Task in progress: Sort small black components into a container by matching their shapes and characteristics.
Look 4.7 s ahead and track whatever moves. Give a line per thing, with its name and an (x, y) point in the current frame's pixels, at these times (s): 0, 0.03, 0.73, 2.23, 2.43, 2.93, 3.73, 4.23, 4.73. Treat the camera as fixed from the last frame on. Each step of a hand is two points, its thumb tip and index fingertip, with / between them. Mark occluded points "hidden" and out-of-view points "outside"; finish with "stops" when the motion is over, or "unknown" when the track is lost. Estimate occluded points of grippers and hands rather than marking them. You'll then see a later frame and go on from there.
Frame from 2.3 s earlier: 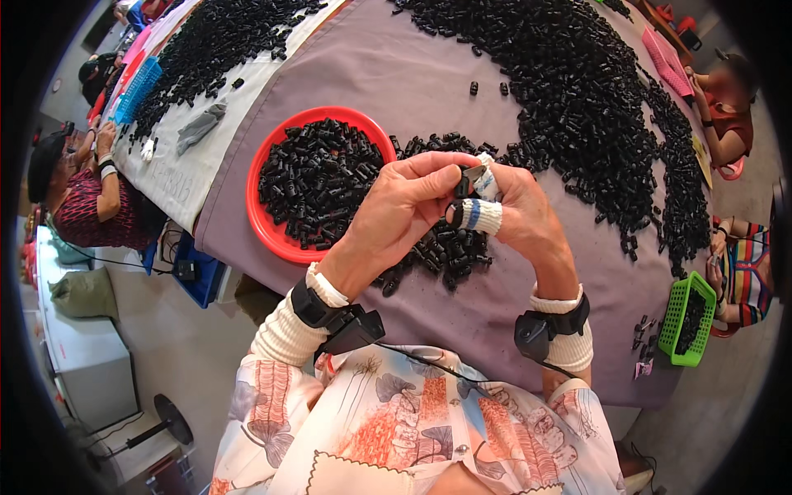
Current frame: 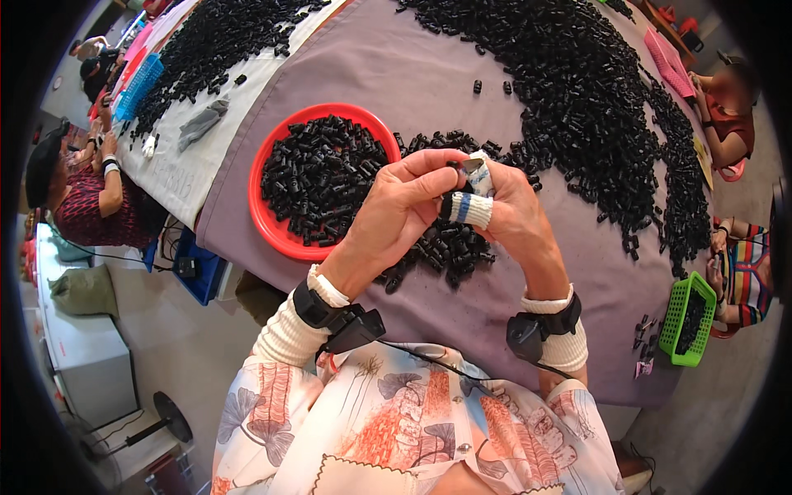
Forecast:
small black plastic component: (457, 174) (454, 175) (430, 189) (440, 197) (438, 198) (442, 197) (442, 186) (427, 193) (421, 200)
small metal trimming blade: (471, 166) (470, 166) (447, 177) (455, 183) (452, 186) (455, 185) (460, 175) (442, 176) (434, 187)
left hand: (444, 165)/(463, 157) (443, 167)/(461, 157) (414, 165)/(443, 164) (430, 169)/(454, 169) (430, 170)/(451, 171) (432, 171)/(452, 172) (433, 181)/(447, 172) (415, 180)/(429, 173) (412, 179)/(433, 172)
right hand: (444, 202)/(459, 196) (442, 202)/(457, 196) (422, 215)/(441, 200) (431, 216)/(447, 201) (429, 216)/(451, 207) (429, 217)/(449, 204) (434, 216)/(449, 203) (420, 216)/(435, 204) (416, 225)/(431, 205)

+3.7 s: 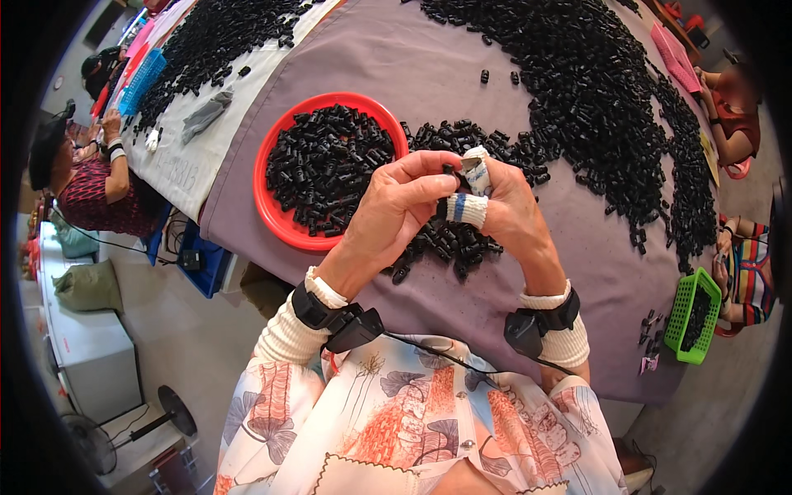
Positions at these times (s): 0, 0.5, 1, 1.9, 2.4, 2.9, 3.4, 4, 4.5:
small black plastic component: (452, 174) (437, 182) (431, 189) (434, 191) (434, 192) (409, 167) hidden hidden hidden
small metal trimming blade: (470, 163) (451, 165) (443, 176) (446, 179) (446, 181) (474, 158) (498, 156) (495, 158) hidden
small black plastic component: hidden hidden hidden hidden hidden hidden hidden (445, 188) (453, 151)
left hand: (443, 169)/(457, 160) (425, 168)/(438, 162) (422, 167)/(443, 161) (424, 171)/(443, 165) (425, 168)/(445, 165) (403, 168)/(415, 156) (414, 193)/(416, 180) (441, 195)/(434, 179) (439, 166)/(439, 143)
right hand: (444, 205)/(459, 192) (429, 205)/(445, 193) (425, 214)/(440, 194) (427, 212)/(440, 195) (426, 210)/(444, 201) (447, 190)/(453, 182) (479, 179)/(482, 181) (477, 183)/(476, 175) (464, 159)/(466, 146)

